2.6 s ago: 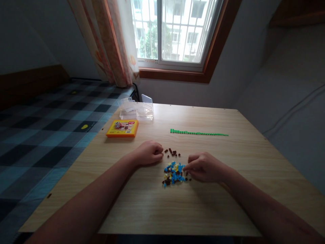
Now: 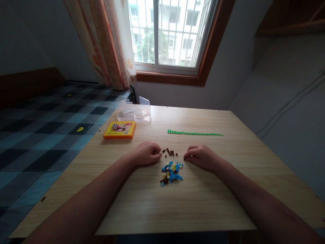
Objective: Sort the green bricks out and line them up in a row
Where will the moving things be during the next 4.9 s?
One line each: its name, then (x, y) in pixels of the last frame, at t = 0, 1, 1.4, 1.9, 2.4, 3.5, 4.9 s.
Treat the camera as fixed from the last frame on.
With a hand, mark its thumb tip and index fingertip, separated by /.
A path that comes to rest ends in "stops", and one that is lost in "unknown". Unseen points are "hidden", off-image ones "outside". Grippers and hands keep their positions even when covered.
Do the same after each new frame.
left hand: (159, 155)/(152, 157) (166, 154)/(162, 154) (165, 154)/(165, 154) (164, 165)/(156, 163) (164, 164)/(156, 163) (162, 162)/(152, 160) (163, 160)/(152, 159)
right hand: (186, 159)/(184, 160) (182, 158)/(176, 158) (183, 158)/(176, 159) (179, 174)/(171, 167) (178, 177)/(171, 171) (177, 175)/(167, 166) (178, 171)/(169, 167)

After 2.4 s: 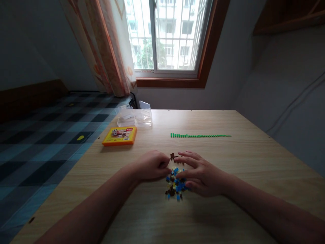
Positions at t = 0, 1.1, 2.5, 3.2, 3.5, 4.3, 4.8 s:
left hand: (169, 172)/(160, 170) (167, 170)/(155, 168) (167, 166)/(155, 166) (171, 160)/(160, 165) (173, 166)/(159, 168) (165, 175)/(155, 170) (171, 173)/(160, 172)
right hand: (186, 186)/(177, 179) (184, 184)/(172, 174) (185, 180)/(174, 175) (184, 180)/(174, 175) (184, 181)/(173, 174) (183, 181)/(172, 173) (183, 176)/(173, 169)

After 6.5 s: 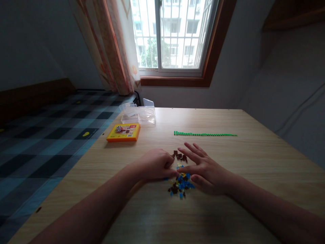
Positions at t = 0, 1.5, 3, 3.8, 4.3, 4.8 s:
left hand: (177, 174)/(164, 172) (171, 172)/(161, 169) (169, 163)/(160, 163) (175, 161)/(167, 163) (171, 185)/(158, 185) (172, 188)/(161, 190)
right hand: (189, 180)/(178, 172) (197, 185)/(192, 182) (191, 160)/(187, 160) (191, 164)/(190, 166) (185, 203)/(178, 195) (184, 208)/(176, 199)

